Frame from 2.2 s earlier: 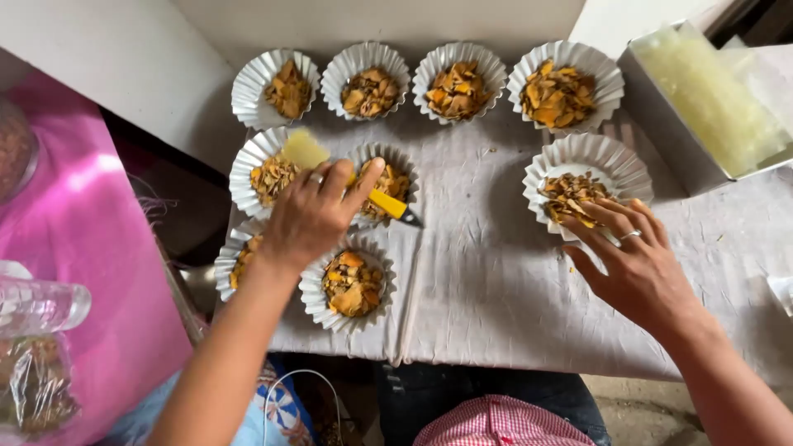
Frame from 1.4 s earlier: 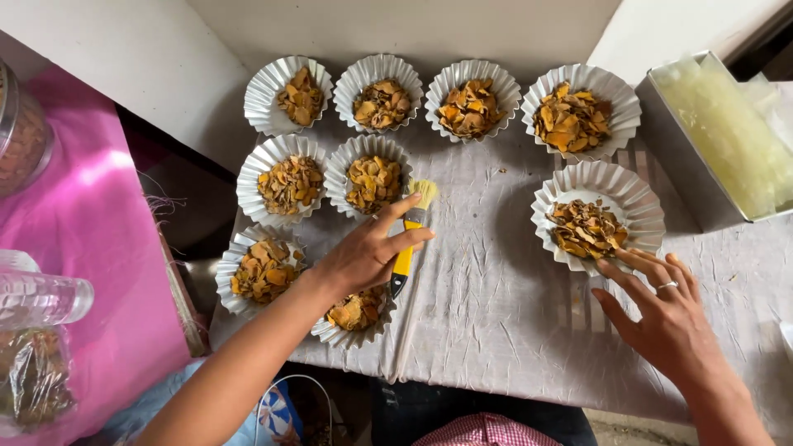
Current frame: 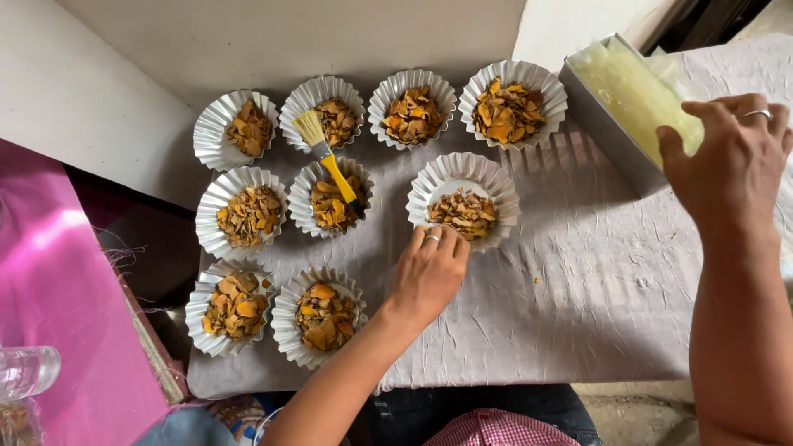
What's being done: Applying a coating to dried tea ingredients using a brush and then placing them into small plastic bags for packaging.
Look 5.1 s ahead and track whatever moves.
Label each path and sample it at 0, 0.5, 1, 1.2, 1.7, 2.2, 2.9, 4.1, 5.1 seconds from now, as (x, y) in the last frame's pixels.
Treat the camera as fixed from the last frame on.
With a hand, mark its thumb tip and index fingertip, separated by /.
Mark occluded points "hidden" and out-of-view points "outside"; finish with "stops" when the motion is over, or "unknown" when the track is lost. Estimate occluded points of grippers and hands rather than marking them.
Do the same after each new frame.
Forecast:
fluted metal tin: (462, 202) (460, 188) (459, 184) (458, 183) (457, 185) (438, 196) stops
small clear plastic bag: hidden (657, 96) (681, 81) (688, 74) hidden hidden (562, 256) (519, 260) (511, 206)
left hand: (452, 250)/(458, 241) (469, 243)/(463, 225) (473, 241)/(466, 219) (473, 241)/(466, 221) (475, 242)/(466, 222) (490, 246)/(470, 218) (541, 298)/(525, 232) (500, 273)/(513, 257) (475, 249)/(463, 201)
right hand: (665, 131)/(692, 107) (668, 116)/(672, 111) (711, 89)/(706, 76) (719, 75)/(733, 72) unknown

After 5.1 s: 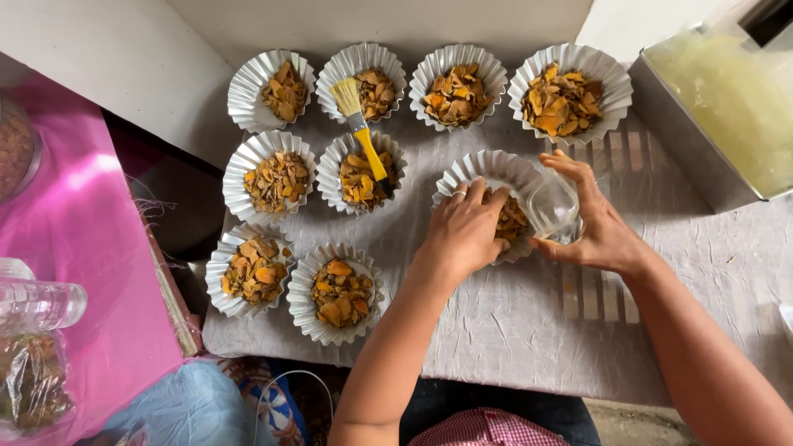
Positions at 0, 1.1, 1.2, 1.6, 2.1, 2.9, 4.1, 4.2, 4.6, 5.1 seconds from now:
small clear plastic bag: (554, 207) (560, 201) (559, 201) (557, 204) (555, 199) (567, 197) (559, 189) (559, 191) (545, 191) (546, 189)
bunch of dried turmeric pieces: (508, 219) (503, 199) (503, 200) (518, 198) (529, 201) (567, 195) (496, 188) (504, 193) (525, 183) (544, 192)
left hand: (507, 247)/(501, 194) (520, 207)/(509, 179) (524, 206)/(513, 186) (508, 207)/(533, 175) (507, 198)/(531, 180) (524, 223)/(518, 184) (500, 198)/(503, 174) (506, 204)/(511, 178) (525, 185)/(515, 171) (526, 187)/(534, 175)
right hand: (530, 248)/(543, 161) (521, 249)/(533, 159) (520, 249)/(533, 159) (518, 250)/(535, 159) (516, 248)/(538, 156) (541, 239)/(567, 148) (531, 233)/(557, 147) (526, 233)/(548, 145) (511, 231)/(534, 145) (517, 231)/(554, 140)

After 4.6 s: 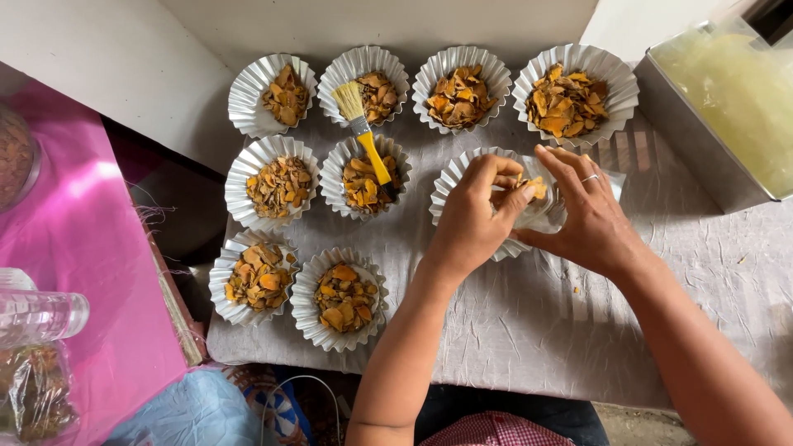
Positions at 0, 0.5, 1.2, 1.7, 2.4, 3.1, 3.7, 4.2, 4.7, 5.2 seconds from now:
small clear plastic bag: (550, 196) (550, 194) (554, 196) (558, 192) (549, 194) (558, 193) (565, 180) (559, 183) (555, 189) (551, 190)
bunch of dried turmeric pieces: (530, 188) (549, 196) (550, 201) (557, 195) (542, 197) (550, 195) (561, 184) (557, 187) (552, 191) (548, 193)
left hand: (530, 191)/(520, 177) (532, 193)/(539, 180) (472, 234)/(470, 210) (499, 218)/(495, 190) (514, 187)/(518, 171) (527, 189)/(566, 145) (465, 214)/(479, 205) (485, 232)/(493, 219) (482, 225)/(494, 215) (523, 181)/(531, 174)
right hand: (515, 236)/(538, 149) (522, 236)/(558, 144) (526, 238)/(559, 145) (530, 233)/(566, 139) (519, 236)/(552, 146) (519, 228)/(556, 146) (532, 219)/(573, 132) (528, 222)/(566, 133) (526, 227)/(562, 140) (524, 232)/(555, 144)

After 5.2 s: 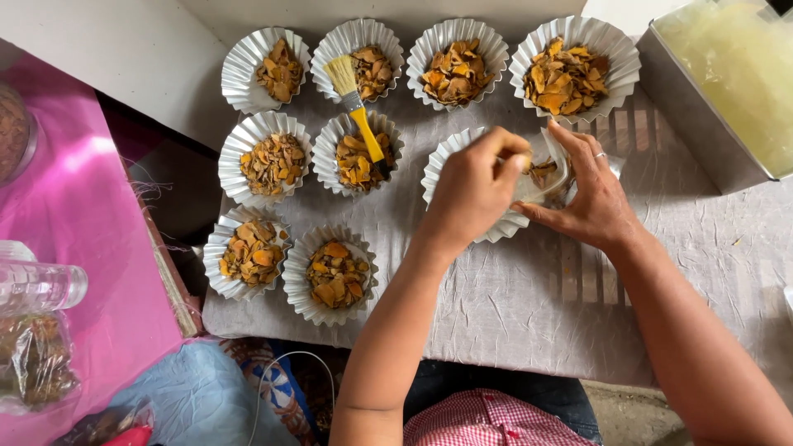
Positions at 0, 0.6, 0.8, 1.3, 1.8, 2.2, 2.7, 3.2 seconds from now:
small clear plastic bag: (546, 170) (543, 171) (544, 170) (540, 175) (547, 238) (532, 310) (551, 367) (510, 266)
bunch of dried turmeric pieces: (543, 173) (540, 176) (540, 174) (538, 179) (557, 238) (530, 324) (548, 376) (511, 285)
left hand: (516, 159)/(524, 152) (478, 213)/(479, 207) (481, 209)/(485, 197) (556, 201)/(523, 168) (538, 268)/(539, 233) (518, 297)/(513, 270) (519, 363)/(501, 355) (484, 277)/(495, 265)
right hand: (517, 213)/(552, 123) (516, 213)/(553, 121) (516, 214)/(552, 121) (520, 215)/(552, 128) (574, 209)/(559, 206) (552, 289)/(538, 283) (583, 352)/(585, 354) (560, 264)/(548, 245)

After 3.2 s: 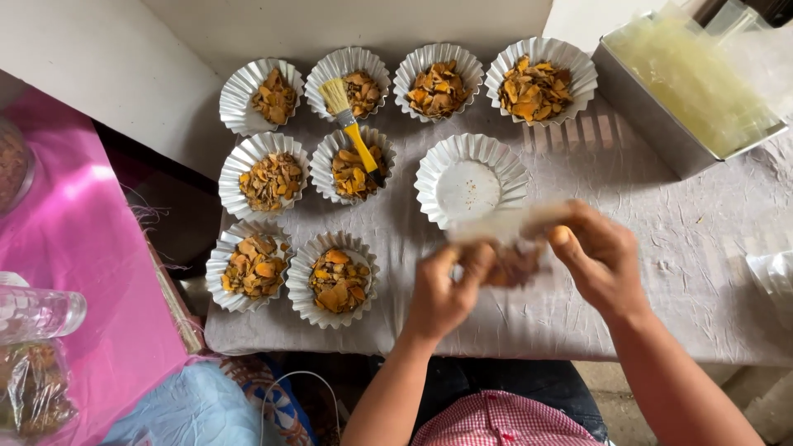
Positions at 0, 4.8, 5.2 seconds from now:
fluted metal tin: (471, 183) hidden (631, 222)
fluted metal tin with turmeric slices: (332, 279) (399, 255) (452, 180)
left hand: (486, 254)/(494, 246) (404, 304)/(411, 291) (446, 223)/(460, 215)

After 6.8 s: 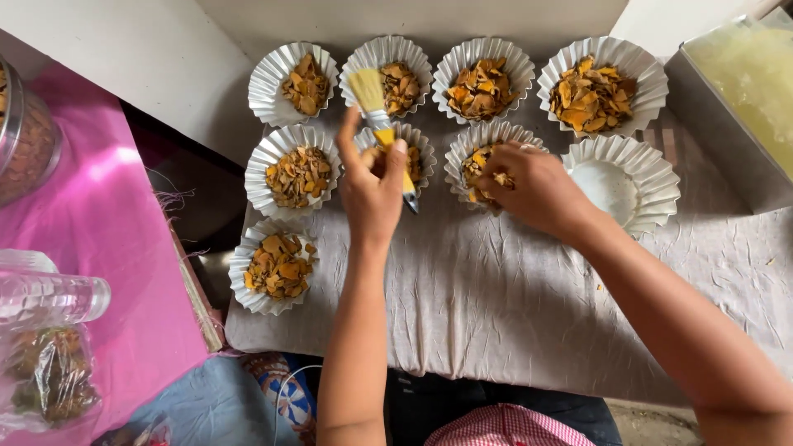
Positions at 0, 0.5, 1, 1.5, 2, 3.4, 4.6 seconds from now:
yellow-handled brush: (384, 136) (464, 158) (418, 161) (438, 169) (424, 169) stops
dried turmeric slice: (501, 180) (557, 157) (545, 158) (553, 166) (603, 187) stops
dried turmeric slice: hidden hidden hidden hidden (498, 189) (491, 189) (613, 217)
left hand: (400, 144)/(355, 113) (483, 167)/(474, 158) (440, 154)/(439, 150) (461, 167)/(455, 157) (443, 161)/(431, 150) (449, 162)/(437, 151) (449, 168)/(441, 157)
right hand: (480, 185)/(484, 177) (565, 166)/(555, 149) (552, 172)/(547, 149) (566, 181)/(561, 157) (499, 199)/(497, 188) (495, 198)/(489, 184) (610, 185)/(603, 166)

